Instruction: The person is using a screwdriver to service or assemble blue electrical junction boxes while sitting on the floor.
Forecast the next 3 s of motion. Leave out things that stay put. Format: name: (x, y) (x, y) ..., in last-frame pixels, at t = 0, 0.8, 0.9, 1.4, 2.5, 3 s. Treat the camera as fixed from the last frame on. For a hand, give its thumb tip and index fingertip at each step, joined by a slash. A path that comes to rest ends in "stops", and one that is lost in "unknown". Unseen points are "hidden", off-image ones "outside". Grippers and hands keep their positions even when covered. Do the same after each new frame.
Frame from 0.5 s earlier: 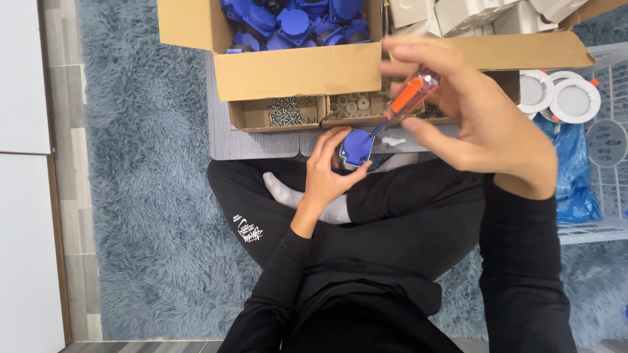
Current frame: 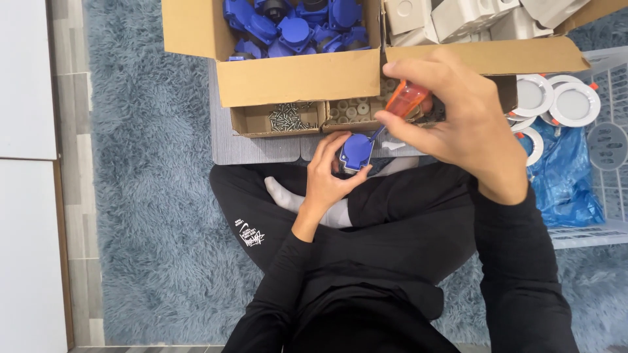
right hand: (383, 113)/(391, 70) (416, 130)/(393, 72) (404, 127)/(393, 70) (372, 93)/(405, 67) (374, 91)/(404, 60) (414, 125)/(396, 68)

